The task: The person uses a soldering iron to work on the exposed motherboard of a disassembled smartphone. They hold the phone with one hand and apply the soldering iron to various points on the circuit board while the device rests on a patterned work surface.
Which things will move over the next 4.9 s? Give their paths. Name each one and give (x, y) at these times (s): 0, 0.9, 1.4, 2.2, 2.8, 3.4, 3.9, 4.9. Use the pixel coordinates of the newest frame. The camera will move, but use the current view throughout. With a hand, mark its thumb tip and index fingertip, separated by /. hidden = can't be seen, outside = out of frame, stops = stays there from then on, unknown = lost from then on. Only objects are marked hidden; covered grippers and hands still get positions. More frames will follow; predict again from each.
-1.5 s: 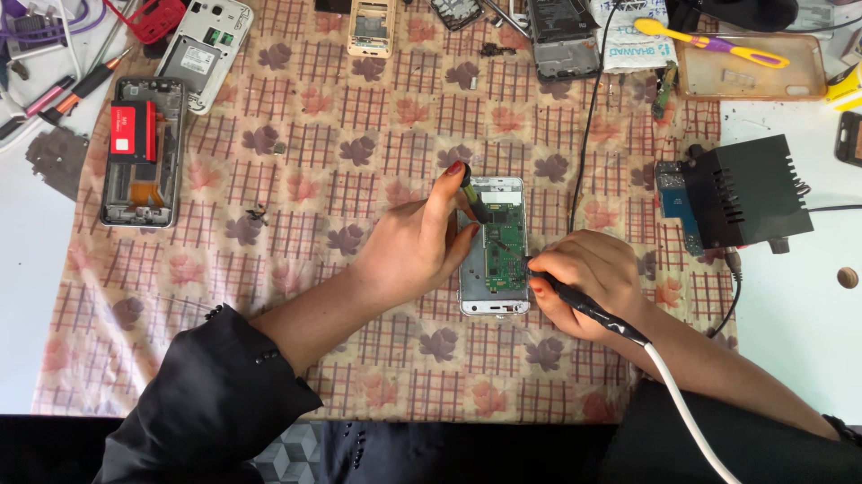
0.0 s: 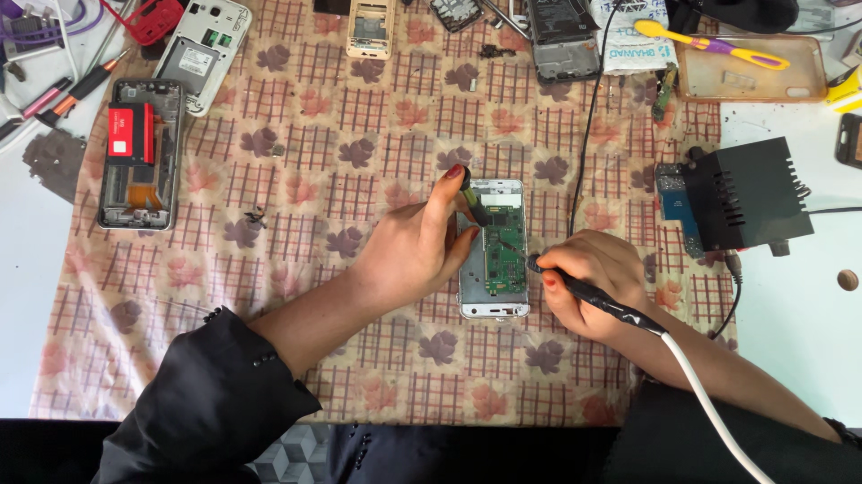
black soldering iron with white cord: (590, 293) (587, 297) (582, 297) (585, 288) (590, 279) (589, 278) (588, 280) (597, 261)
right hand: (540, 271)/(548, 259) (535, 273)/(545, 260) (535, 271)/(544, 260) (535, 268)/(545, 256) (542, 262)/(548, 249) (541, 263)/(548, 249) (538, 265)/(546, 251) (547, 248)/(552, 237)

